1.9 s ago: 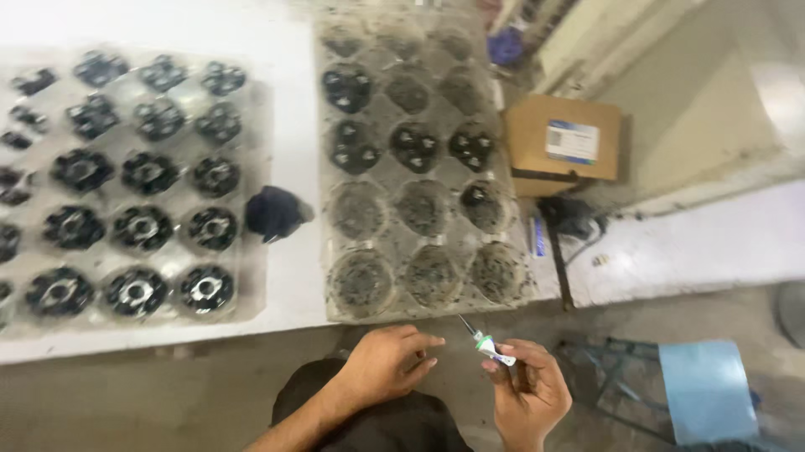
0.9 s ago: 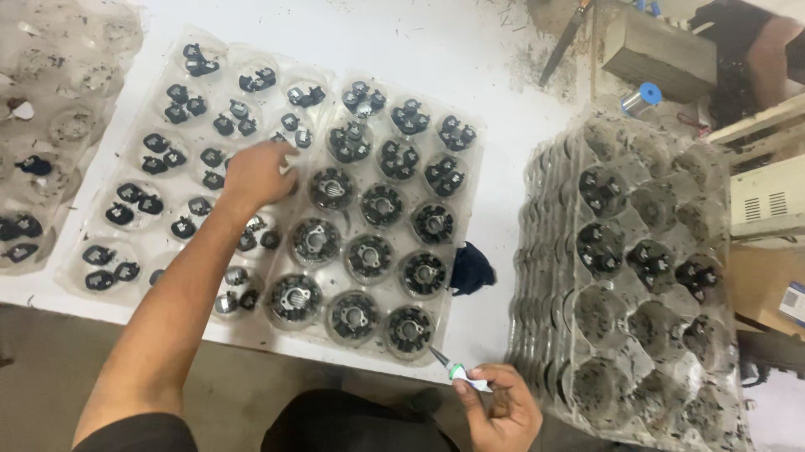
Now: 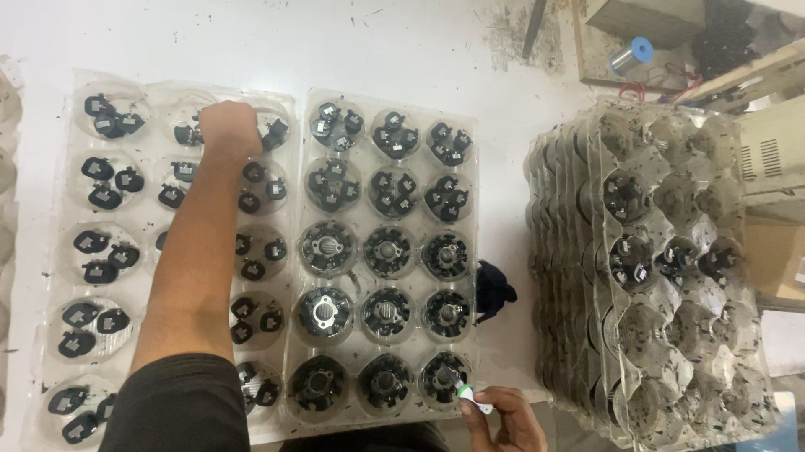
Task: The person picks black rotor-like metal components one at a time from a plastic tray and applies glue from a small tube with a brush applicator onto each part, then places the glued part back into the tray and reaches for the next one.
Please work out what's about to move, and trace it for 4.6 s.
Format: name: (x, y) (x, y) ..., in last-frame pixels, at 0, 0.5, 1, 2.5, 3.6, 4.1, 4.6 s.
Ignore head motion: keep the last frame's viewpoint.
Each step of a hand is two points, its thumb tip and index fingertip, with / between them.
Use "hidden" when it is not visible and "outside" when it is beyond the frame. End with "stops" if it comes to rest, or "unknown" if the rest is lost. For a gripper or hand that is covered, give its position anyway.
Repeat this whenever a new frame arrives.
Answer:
small glue tube with nozzle: (469, 395) (444, 385) (475, 442) outside outside (519, 429) (522, 391)
small black oval coil part: (272, 183) (284, 215) (396, 378) (426, 444) outside (394, 340) (249, 126)
left hand: (249, 139)/(248, 130) (289, 231)/(291, 202) (408, 392)/(398, 341) (434, 447)/(426, 386) outside/(449, 409) (390, 353)/(382, 311) (253, 132)/(239, 108)
right hand: (467, 403)/(480, 398) (440, 392)/(455, 388) (472, 439)/(493, 448) outside outside (508, 424)/(538, 431) (518, 392)/(536, 392)

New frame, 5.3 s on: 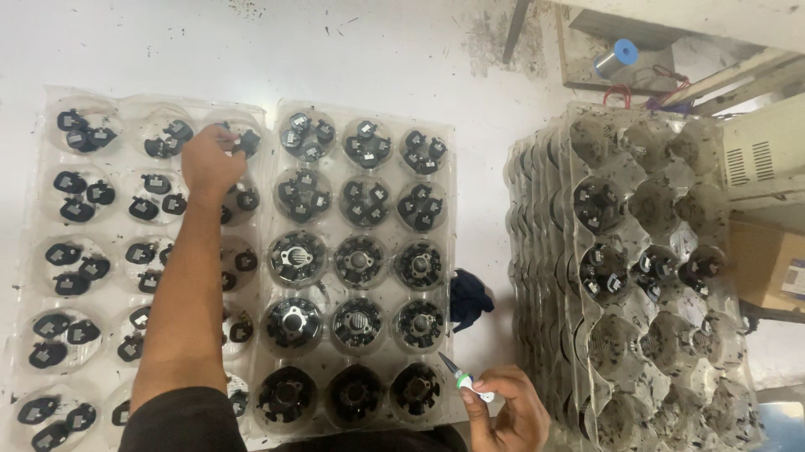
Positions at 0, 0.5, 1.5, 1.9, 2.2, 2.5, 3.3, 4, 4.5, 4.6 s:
small glue tube with nozzle: (467, 383) (468, 383) outside outside outside outside outside (459, 444) (450, 412) (444, 407)
small black oval coil part: (235, 147) (235, 243) outside outside outside outside outside (244, 258) (231, 149) (231, 147)
left hand: (243, 150)/(232, 133) (215, 221)/(234, 213) outside/(355, 421) outside/(360, 424) outside/(357, 421) outside/(361, 414) outside/(387, 433) (266, 254)/(247, 229) (254, 147)/(226, 154) (256, 148)/(225, 155)
right hand: (464, 384)/(481, 384) (459, 392)/(479, 389) outside outside outside outside outside (447, 442)/(475, 446) (446, 412)/(464, 414) (439, 409)/(458, 412)

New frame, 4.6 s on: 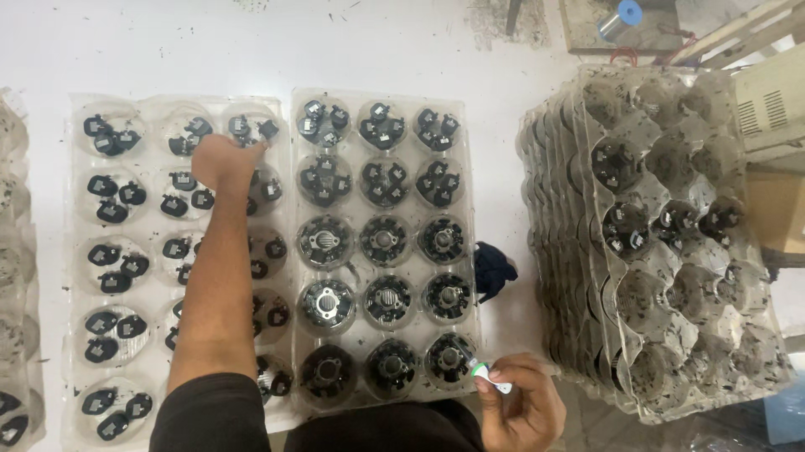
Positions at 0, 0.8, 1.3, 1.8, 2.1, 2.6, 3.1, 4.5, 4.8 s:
small glue tube with nozzle: (482, 370) (507, 403) outside outside outside outside outside outside outside
small black oval coil part: (247, 141) (265, 151) hidden hidden hidden hidden hidden hidden hidden
left hand: (268, 142)/(238, 151) (388, 294)/(377, 274) (637, 425)/(651, 408) outside outside outside outside (798, 274)/(779, 267) outside
right hand: (478, 373)/(496, 374) (501, 405)/(521, 406) outside outside outside outside outside outside outside

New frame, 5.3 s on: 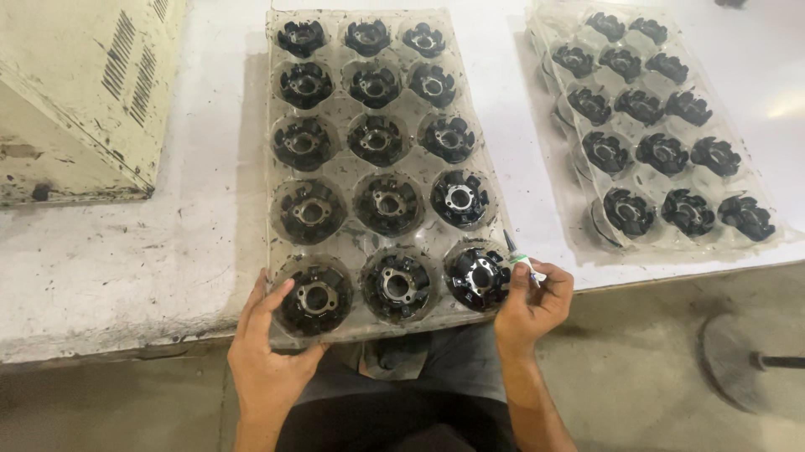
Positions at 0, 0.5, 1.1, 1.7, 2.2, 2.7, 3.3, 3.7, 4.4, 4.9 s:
small glue tube with nozzle: (522, 264) (511, 246) (454, 326) (442, 362) (438, 375) (441, 372) (443, 375) (463, 374) (456, 376) (458, 380)
black rotor with metal ring: (314, 298) (315, 276) (311, 292) (330, 301) (369, 326) (373, 325) (370, 330) (381, 333) (389, 338) (375, 336)
black rotor with metal ring: (311, 211) (310, 194) stops
black rotor with metal ring: (389, 205) (386, 186) stops
left hand: (320, 338)/(287, 282) (328, 322)/(288, 260) (344, 308)/(313, 293) (305, 320)/(315, 254) (372, 343)/(387, 297) (378, 333)/(391, 293) (323, 320)/(357, 286) (336, 325)/(374, 288) (348, 325)/(386, 296) (323, 322)/(373, 296)
right hand: (522, 266)/(536, 267) (513, 246)/(527, 249) (452, 334)/(472, 324) (436, 365)/(462, 369) (444, 372)/(459, 378) (454, 368)/(461, 374) (440, 370)/(463, 375) (457, 369)/(486, 371) (451, 371)/(475, 377) (453, 385)/(479, 379)

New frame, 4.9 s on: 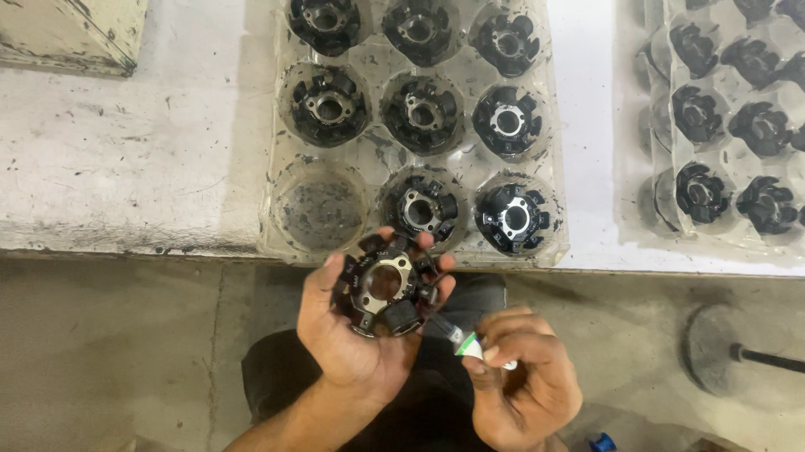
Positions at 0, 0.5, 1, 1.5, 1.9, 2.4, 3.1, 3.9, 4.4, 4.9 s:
small glue tube with nozzle: (472, 347) (505, 328) (542, 365) (506, 316) (483, 316) (445, 351) (433, 357) (445, 384) (431, 380) (437, 380)
black rotor with metal ring: (385, 282) (323, 214) (317, 210) stops
black rotor with metal ring: (327, 107) (327, 107) (326, 106) (284, 182) (51, 191) (258, 258) (352, 307) (328, 305) (343, 348) (355, 329)
left hand: (327, 257)/(388, 236) (317, 179)/(323, 177) (332, 131)/(316, 118) (287, 184)/(271, 165) (113, 201)/(41, 200) (194, 264)/(247, 198) (291, 274)/(356, 256) (267, 289)/(324, 245) (344, 374)/(374, 300) (352, 351)/(382, 294)
right hand: (465, 350)/(496, 351) (497, 334)/(520, 336) (545, 361)/(567, 364) (491, 324)/(522, 331) (472, 324)/(500, 324) (437, 348)/(469, 354) (431, 348)/(455, 362) (429, 377)/(468, 381) (434, 370)/(458, 385) (447, 374)/(460, 387)

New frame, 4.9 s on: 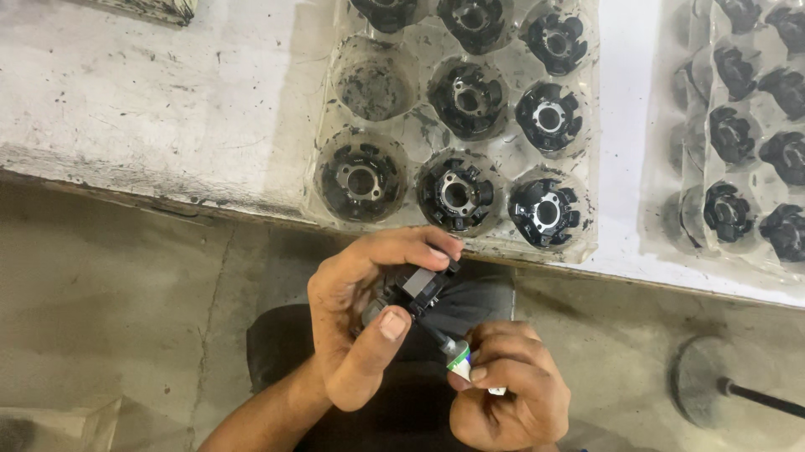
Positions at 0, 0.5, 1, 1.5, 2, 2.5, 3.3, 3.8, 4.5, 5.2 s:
small glue tube with nozzle: (462, 360) (466, 360) (499, 384) (494, 336) (527, 315) (469, 277) (529, 287) (552, 283) (545, 345) (509, 353)
black rotor with metal ring: (413, 289) (410, 279) (361, 217) (373, 85) (381, 80) stops
black rotor with metal ring: (468, 98) (468, 98) (468, 98) (468, 98) (468, 98) (468, 98) (468, 98) (461, 97) (429, 245) (445, 284)
left hand: (401, 312)/(430, 264) (397, 298)/(423, 255) (299, 185)/(358, 153) (373, 41)/(378, 43) (470, 261)/(471, 235) (456, 291)/(454, 266) (480, 285)/(473, 231) (480, 131)/(454, 97) (386, 238)/(436, 185) (398, 242)/(460, 231)
right hand: (470, 357)/(487, 368) (470, 358)/(489, 366) (483, 370)/(523, 383) (478, 336)/(512, 345) (534, 335)/(541, 312) (470, 287)/(480, 271) (554, 291)/(541, 280) (557, 291)/(572, 279) (538, 346)/(571, 348) (501, 342)/(531, 361)

